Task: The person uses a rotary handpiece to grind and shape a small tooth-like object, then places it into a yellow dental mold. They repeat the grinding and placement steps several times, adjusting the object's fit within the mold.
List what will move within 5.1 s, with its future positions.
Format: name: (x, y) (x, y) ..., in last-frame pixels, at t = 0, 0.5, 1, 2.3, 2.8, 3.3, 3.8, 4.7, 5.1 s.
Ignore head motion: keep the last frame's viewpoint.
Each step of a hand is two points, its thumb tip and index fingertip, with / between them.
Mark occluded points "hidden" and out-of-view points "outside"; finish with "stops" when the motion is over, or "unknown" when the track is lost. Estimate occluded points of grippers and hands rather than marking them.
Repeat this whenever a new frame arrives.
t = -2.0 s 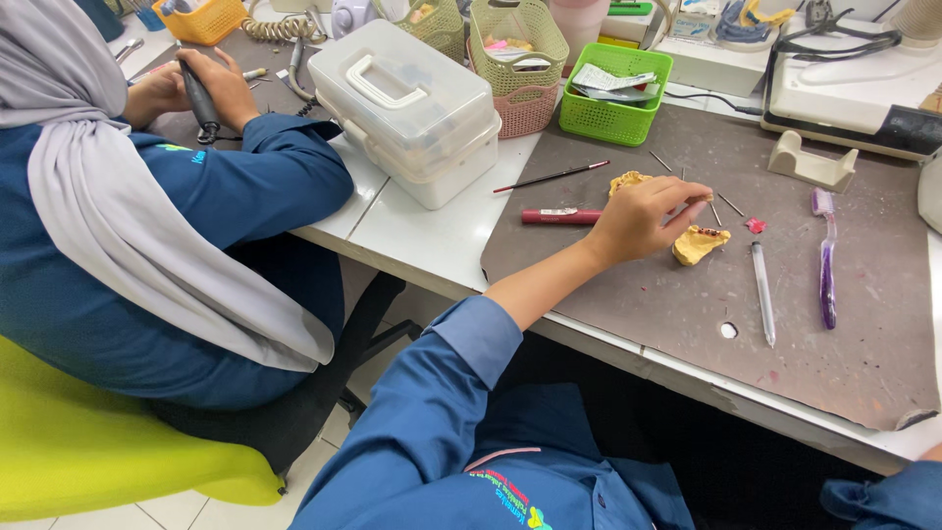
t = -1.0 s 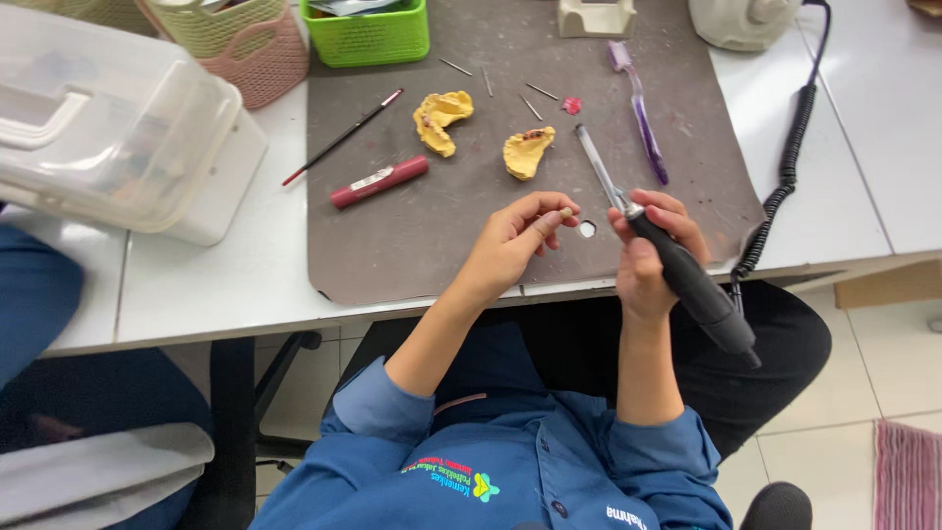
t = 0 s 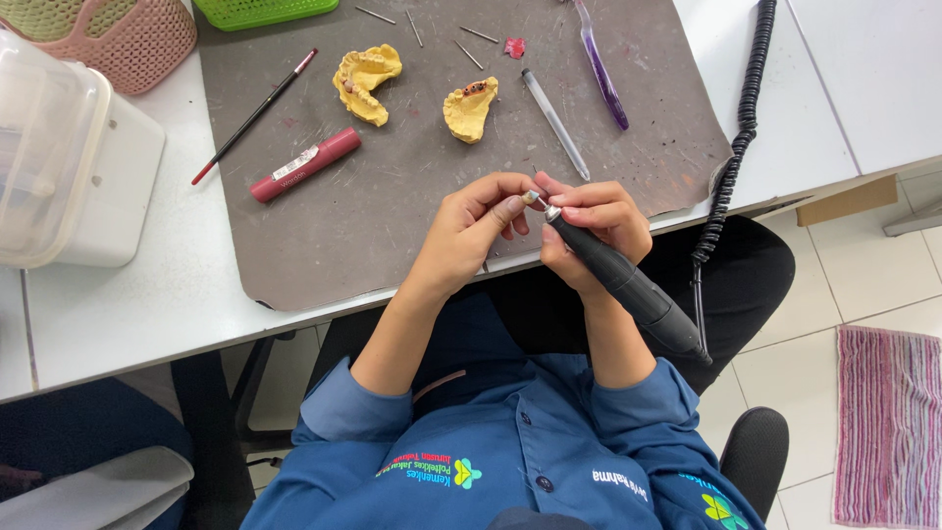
left hand: (519, 201)/(537, 195) (516, 206)/(532, 199) (518, 204)/(531, 198) (517, 204)/(530, 194) (516, 203)/(530, 193) (519, 203)/(530, 192) (515, 201)/(526, 189) (517, 200)/(522, 184) (513, 198)/(520, 180)

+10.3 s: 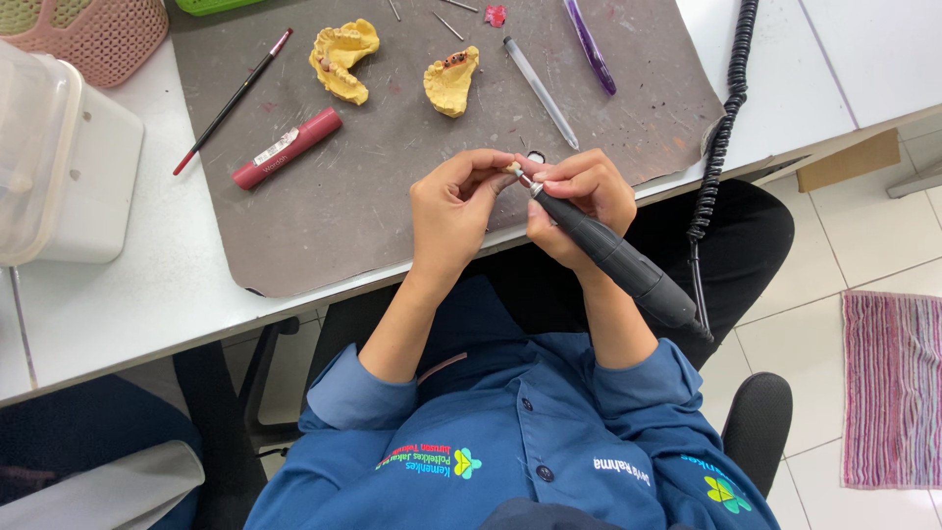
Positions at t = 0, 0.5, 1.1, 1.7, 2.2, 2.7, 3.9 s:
black rotary handpiece: (617, 258) (622, 255) (632, 247) (619, 256) (623, 250) (639, 239) (639, 246)
left hand: (500, 174)/(513, 161) (499, 168)/(506, 156) (517, 176)/(520, 160) stops
right hand: (534, 197)/(554, 188) (535, 195)/(555, 184) (549, 184)/(569, 175) (535, 195)/(556, 183) (546, 184)/(568, 175) stops

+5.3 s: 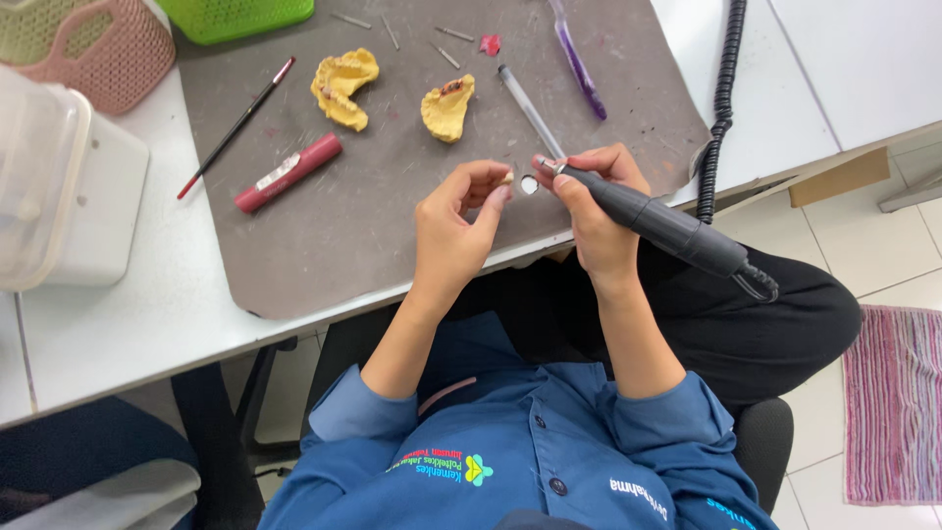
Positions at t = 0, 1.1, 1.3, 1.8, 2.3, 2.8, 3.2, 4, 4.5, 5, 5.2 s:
black rotary handpiece: (653, 221) (632, 221) (672, 194) outside (637, 71) (648, 80) (653, 97) (657, 100) (662, 92) stops
small tooth-like dental piece: (508, 177) hidden hidden hidden (464, 142) (499, 112) (509, 124) (522, 125) stops
left hand: (502, 188)/(501, 169) (482, 212)/(484, 193) (488, 212)/(495, 199) (502, 206)/(511, 194) (463, 152)/(470, 133) (495, 121)/(500, 103) (503, 133)/(511, 121) (516, 132)/(523, 122) (521, 132)/(530, 122) stops
right hand: (564, 173)/(575, 164) (541, 180)/(553, 160) (562, 160)/(576, 136) (621, 34)/outside (534, 69)/(538, 42) (542, 103)/(544, 76) (539, 116)/(546, 90) (546, 128)/(553, 94) (550, 124)/(558, 94) stops

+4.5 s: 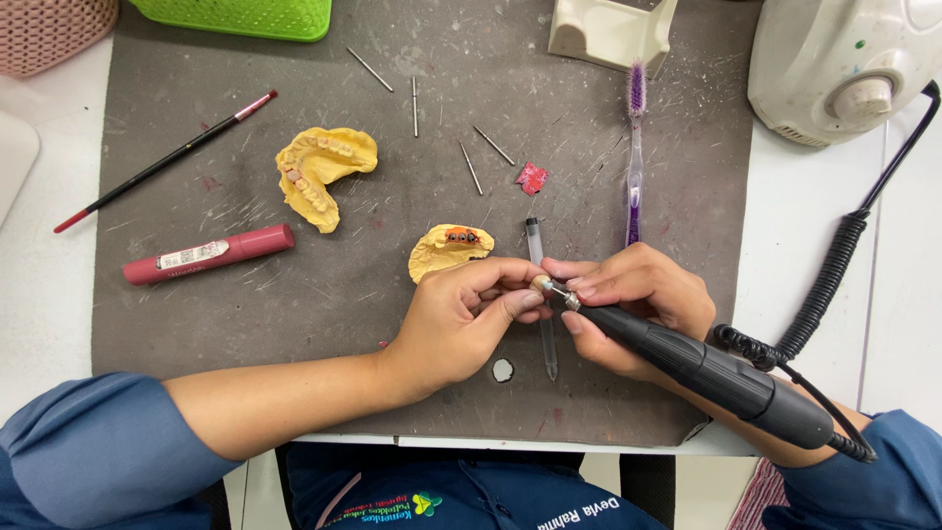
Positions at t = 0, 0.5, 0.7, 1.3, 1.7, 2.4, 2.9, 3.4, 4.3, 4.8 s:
black rotary handpiece: (701, 368) (700, 371) (701, 372) (699, 375) (697, 377) (702, 374) (701, 383) (727, 369) (678, 108) outside
small tooth-like dental piece: (539, 283) (539, 282) (539, 283) (541, 283) (541, 285) (538, 288) (537, 290) (551, 299) (578, 318) (575, 326)
left hand: (531, 294)/(548, 278) (531, 296)/(548, 277) (533, 298)/(550, 279) (534, 296)/(546, 275) (534, 300)/(548, 277) (531, 298)/(542, 277) (531, 298)/(540, 283) (532, 300)/(550, 276) (562, 334)/(583, 290) (569, 358)/(598, 349)
right hand: (565, 309)/(588, 290) (566, 309)/(591, 289) (567, 310)/(592, 291) (567, 312)/(591, 293) (566, 311)/(590, 291) (566, 309)/(588, 292) (566, 314)/(588, 297) (598, 301)/(615, 285) (600, 36)/(584, 79) outside

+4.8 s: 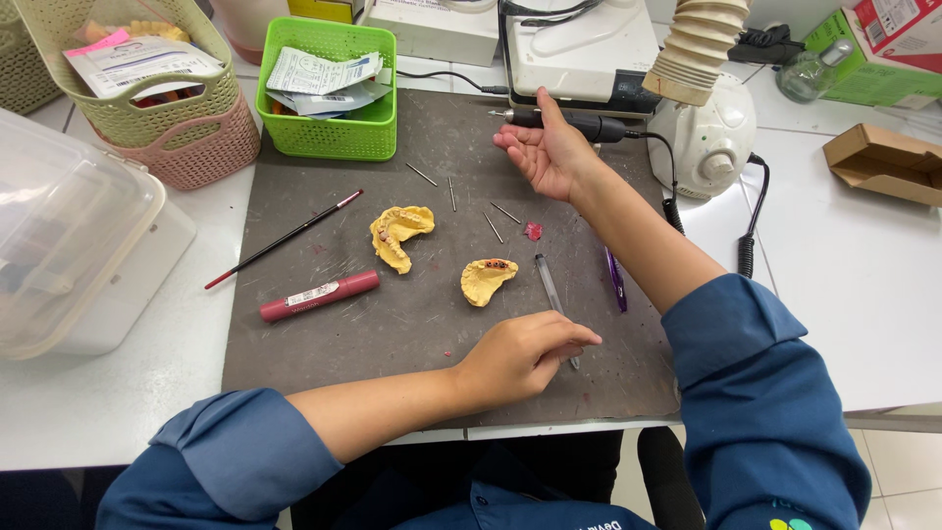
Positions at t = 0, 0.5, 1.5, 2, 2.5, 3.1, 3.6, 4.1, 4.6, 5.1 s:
small tooth-like dental piece: (574, 328) (573, 331) hidden hidden hidden (475, 269) (484, 280) (488, 286) (487, 282) (486, 279)
left hand: (575, 354)/(594, 340) (563, 347)/(579, 317) (450, 282)/(461, 260) (467, 289)/(488, 273) (447, 268)/(468, 255) (462, 280)/(476, 259) (476, 289)/(486, 273) (480, 298)/(486, 284) (462, 294)/(485, 279) (440, 272)/(461, 246)
right hand: (543, 78)/(503, 127) (714, 132)/(719, 164) (730, 174)/(741, 169) (733, 178)/(730, 177) (706, 188)/(698, 181) (727, 165)/(709, 190) (715, 164)/(706, 197) (710, 166)/(705, 195) stops

